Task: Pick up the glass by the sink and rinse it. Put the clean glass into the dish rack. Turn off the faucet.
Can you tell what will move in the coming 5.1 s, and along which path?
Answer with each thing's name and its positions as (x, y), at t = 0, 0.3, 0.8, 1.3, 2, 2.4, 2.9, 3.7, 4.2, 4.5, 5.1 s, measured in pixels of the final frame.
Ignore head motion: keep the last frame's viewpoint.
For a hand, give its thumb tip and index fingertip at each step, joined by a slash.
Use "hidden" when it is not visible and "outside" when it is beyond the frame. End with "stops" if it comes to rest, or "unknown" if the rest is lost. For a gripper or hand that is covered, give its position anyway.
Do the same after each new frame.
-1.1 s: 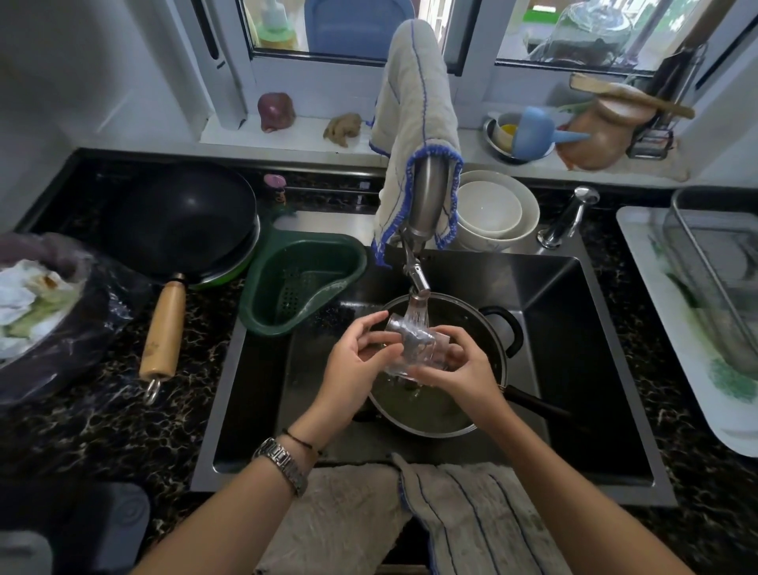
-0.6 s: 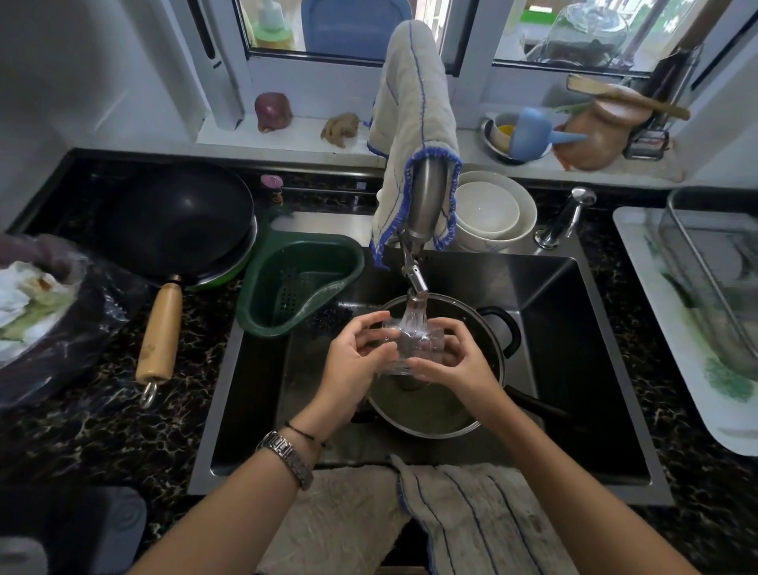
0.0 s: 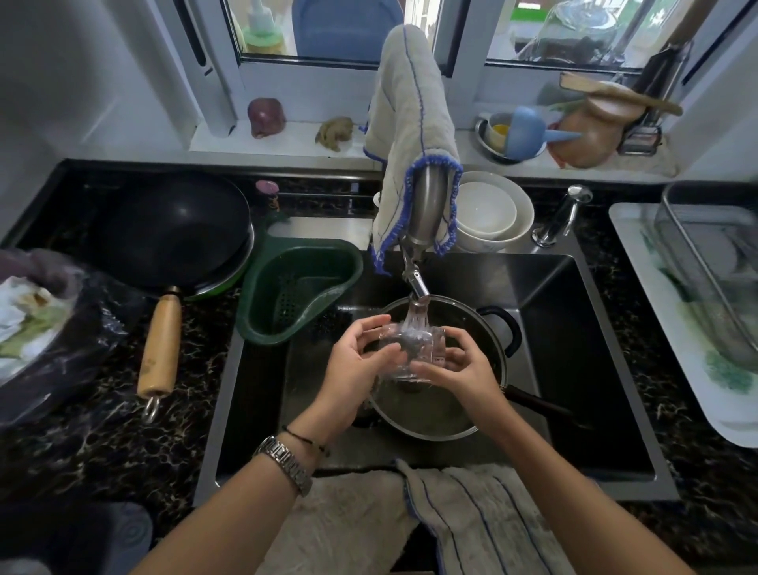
small clear drinking glass: (413, 349) (417, 351) (481, 370) (599, 390) (625, 350) outside outside outside outside hidden hidden
metal faucet handle: hidden hidden hidden hidden (408, 236) (408, 236) (408, 236) (408, 236) (408, 236) (408, 236) (433, 242)
left hand: (401, 349)/(392, 319) (407, 349)/(395, 319) (454, 387)/(444, 359) (526, 398)/(531, 363) (568, 336)/(567, 320) (659, 291)/(652, 274) (658, 284)/(649, 269) (642, 286)/(636, 271) (643, 271)/(635, 257) (606, 261)/(594, 242) (501, 328)/(481, 315)
right hand: (413, 370)/(429, 332) (414, 360)/(430, 329) (475, 377)/(504, 348) (573, 398)/(617, 349) (603, 364)/(622, 316) outside (754, 259)/outside (734, 279)/(755, 245) outside (682, 186)/(689, 165) (439, 254)/(434, 229)

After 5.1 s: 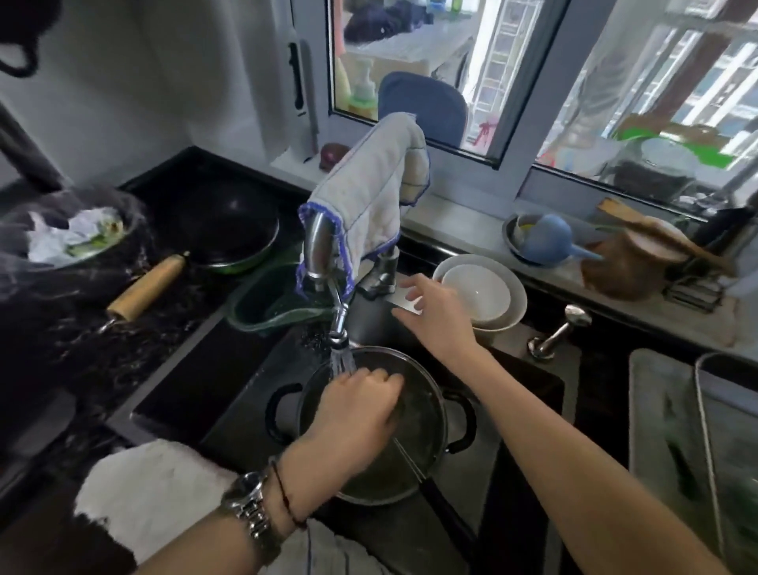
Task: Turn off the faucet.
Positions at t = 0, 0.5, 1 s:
metal faucet handle: (404, 300) (385, 288) (391, 280)
right hand: (394, 310)/(402, 287) (391, 290)/(392, 285) (400, 276)/(398, 275)

